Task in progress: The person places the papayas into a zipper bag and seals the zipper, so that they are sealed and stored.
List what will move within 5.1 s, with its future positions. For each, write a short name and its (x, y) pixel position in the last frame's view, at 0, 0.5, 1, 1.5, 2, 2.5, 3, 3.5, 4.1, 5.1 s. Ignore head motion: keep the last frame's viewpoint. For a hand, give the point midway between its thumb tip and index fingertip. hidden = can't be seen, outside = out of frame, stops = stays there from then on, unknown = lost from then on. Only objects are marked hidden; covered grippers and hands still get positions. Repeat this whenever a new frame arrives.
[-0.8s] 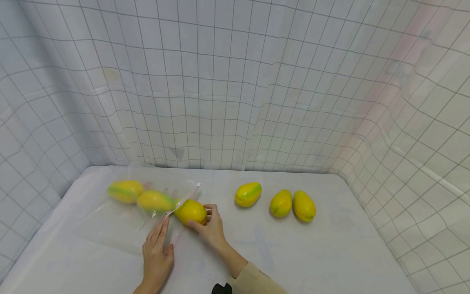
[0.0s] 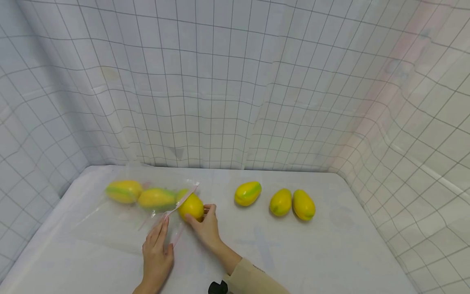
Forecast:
yellow-green papaya: (189, 206) (185, 206) (184, 207) (182, 216) (179, 216) (180, 217) (177, 217) (168, 216) (158, 213) (157, 213)
right hand: (188, 210) (183, 209) (181, 209) (181, 214) (178, 210) (174, 211) (176, 210) (173, 215) (168, 216) (177, 210)

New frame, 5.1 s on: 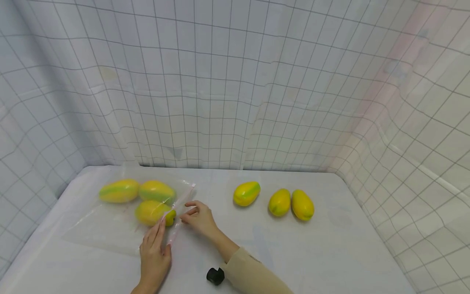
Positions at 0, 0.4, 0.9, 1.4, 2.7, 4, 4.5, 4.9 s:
yellow-green papaya: (303, 205) (303, 205) (303, 205) (303, 205) (304, 205) (230, 200) (201, 214) (192, 220)
right hand: (175, 211) (202, 201) (250, 189) (292, 194) (298, 205) (228, 203) (200, 214) (190, 217)

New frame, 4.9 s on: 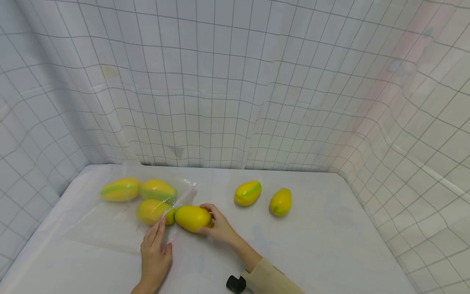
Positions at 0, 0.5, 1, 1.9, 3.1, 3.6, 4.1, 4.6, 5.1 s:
yellow-green papaya: (158, 191) (158, 191) (158, 191) (153, 189) (149, 186) stops
yellow-green papaya: (156, 212) (148, 211) (138, 208) (128, 207) (121, 207) stops
yellow-green papaya: (193, 219) (185, 217) (175, 215) (165, 214) (161, 207) (161, 211) stops
right hand: (191, 217) (183, 214) (175, 213) (171, 212) (170, 205) (180, 202) (228, 191) (265, 195) (273, 201)

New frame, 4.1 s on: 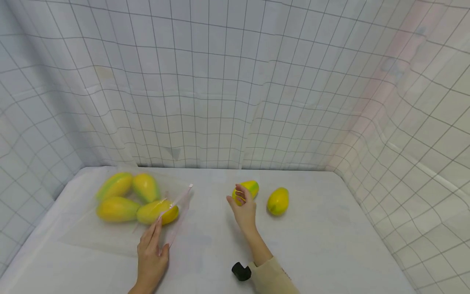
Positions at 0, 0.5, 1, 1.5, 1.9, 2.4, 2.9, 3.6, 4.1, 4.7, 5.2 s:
yellow-green papaya: (278, 201) (278, 201) (278, 201) (279, 201) (280, 201) (280, 201) (276, 193) (228, 199) (198, 215) (182, 225) (169, 227)
right hand: (225, 191) (263, 195) (270, 201) (272, 202) (273, 201) (276, 200) (274, 197) (228, 200) (200, 211) (184, 219) (169, 221)

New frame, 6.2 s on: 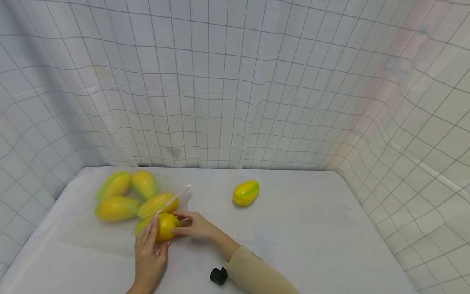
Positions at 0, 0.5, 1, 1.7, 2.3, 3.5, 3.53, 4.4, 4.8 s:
yellow-green papaya: (158, 226) (153, 227) (146, 228) (138, 228) stops
right hand: (165, 222) (162, 223) (157, 223) (151, 223) (186, 199) (245, 184) (245, 185) (246, 191) (242, 191)

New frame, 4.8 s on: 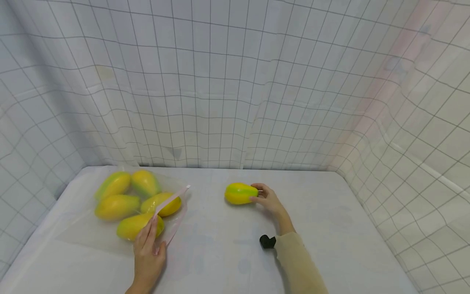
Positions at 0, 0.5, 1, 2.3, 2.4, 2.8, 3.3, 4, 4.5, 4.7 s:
yellow-green papaya: (140, 227) (140, 227) (140, 227) (120, 226) (119, 226) (115, 227) (111, 227) (107, 230) stops
yellow-green papaya: (242, 194) (215, 205) (193, 219) (164, 226) (163, 226) (160, 225) (156, 225) (153, 225) stops
right hand: (243, 191) (220, 201) (197, 213) (168, 222) (167, 221) (165, 220) (165, 220) (164, 218) stops

